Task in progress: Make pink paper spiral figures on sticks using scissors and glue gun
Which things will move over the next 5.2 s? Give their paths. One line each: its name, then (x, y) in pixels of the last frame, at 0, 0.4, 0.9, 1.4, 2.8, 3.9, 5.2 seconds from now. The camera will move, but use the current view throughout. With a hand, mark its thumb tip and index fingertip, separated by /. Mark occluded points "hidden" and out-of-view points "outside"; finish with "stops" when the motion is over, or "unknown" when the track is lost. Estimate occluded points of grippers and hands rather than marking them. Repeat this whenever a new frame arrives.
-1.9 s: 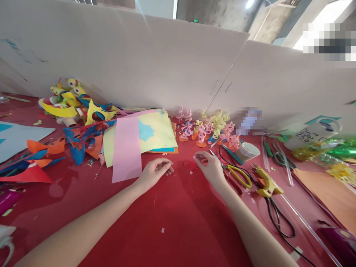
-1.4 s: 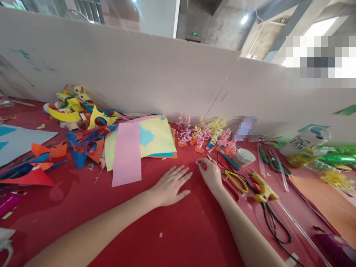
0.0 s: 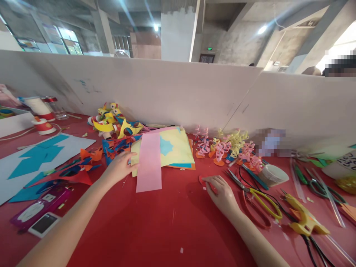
pink paper sheet: (150, 162) (144, 163) (138, 156) stops
small light blue paper: (166, 147) (166, 147) (163, 144) (194, 168) (180, 178) (182, 174) (179, 173)
left hand: (139, 163)/(138, 156) (154, 160)/(153, 149) (160, 147)/(159, 145) (183, 184)/(190, 184) (184, 180)/(183, 182) (185, 182)/(186, 180) (183, 180)/(183, 178)
right hand: (208, 183)/(202, 182) (207, 183)/(202, 181) (207, 183)/(201, 182) (199, 181)/(193, 183) (200, 180)/(195, 183) (197, 181)/(197, 185) (195, 184)/(193, 186)

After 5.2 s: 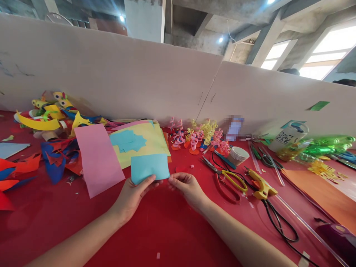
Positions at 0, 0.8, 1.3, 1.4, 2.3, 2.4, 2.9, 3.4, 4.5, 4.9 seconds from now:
small light blue paper: (150, 168) (153, 167) (149, 170) (149, 169) (149, 172) (148, 171) (148, 172) (150, 176) (148, 177) (148, 178)
left hand: (156, 176)/(156, 174) (156, 178)/(164, 174) (158, 178)/(160, 177) (158, 178)/(160, 177) (158, 181)/(161, 179) (157, 179)/(160, 178) (159, 180)/(162, 179) (162, 184)/(165, 181) (164, 189)/(166, 182) (164, 189)/(165, 183)
right hand: (169, 178)/(168, 181) (172, 176)/(171, 179) (169, 179)/(167, 182) (169, 179)/(166, 182) (169, 180)/(168, 184) (171, 176)/(167, 182) (169, 180)/(167, 183) (169, 179)/(172, 185) (166, 184)/(169, 187) (165, 186)/(168, 190)

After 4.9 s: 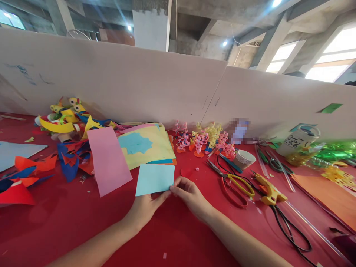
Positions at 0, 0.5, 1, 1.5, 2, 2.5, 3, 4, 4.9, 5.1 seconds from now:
left hand: (170, 190)/(171, 184) (170, 190)/(170, 184) (170, 190)/(169, 187) (172, 191)/(171, 189) (170, 188)/(170, 191) stops

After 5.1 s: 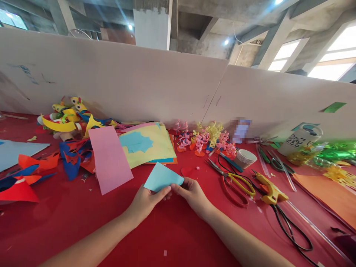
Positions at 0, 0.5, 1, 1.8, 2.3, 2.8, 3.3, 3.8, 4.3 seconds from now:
small light blue paper: (162, 178) (163, 178) (164, 179) (167, 173) (169, 174) (168, 174) (170, 173) (171, 175) (171, 176)
right hand: (173, 185)/(172, 192) (173, 186)/(171, 191) (173, 184)/(176, 192) (173, 184)/(177, 193) (169, 189)/(170, 194) (169, 190)/(178, 196) (170, 188)/(173, 198) (168, 193)/(169, 196) (168, 192)/(167, 199)

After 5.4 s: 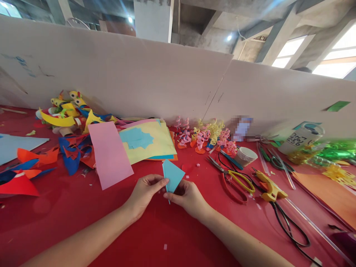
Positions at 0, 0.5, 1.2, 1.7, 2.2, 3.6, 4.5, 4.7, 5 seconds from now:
right hand: (164, 196)/(163, 191) (167, 192)/(168, 198) (165, 193)/(168, 198) (165, 191)/(167, 200) (165, 193)/(169, 200) (166, 190)/(169, 200) stops

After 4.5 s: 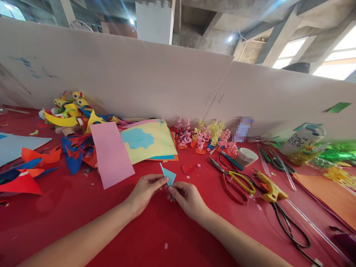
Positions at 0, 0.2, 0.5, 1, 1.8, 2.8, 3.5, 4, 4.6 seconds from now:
yellow hot glue gun: (271, 189) (271, 189) (271, 189) (271, 189) (271, 189) (271, 189) (271, 189) (275, 183) (278, 151)
left hand: (170, 179)/(170, 183) (169, 178)/(168, 184) (170, 180)/(169, 184) (170, 180)/(169, 183) (169, 181)/(169, 182) (168, 179)/(169, 179) (171, 181)/(170, 179) (171, 180)/(170, 179) (169, 174)/(168, 176)
right hand: (169, 187)/(168, 198) (167, 189)/(168, 196) (168, 189)/(169, 197) (168, 192)/(173, 195) (168, 189)/(171, 193) (168, 185)/(170, 190) (224, 167)/(226, 173) (275, 177)/(283, 191) (260, 156)/(256, 158)

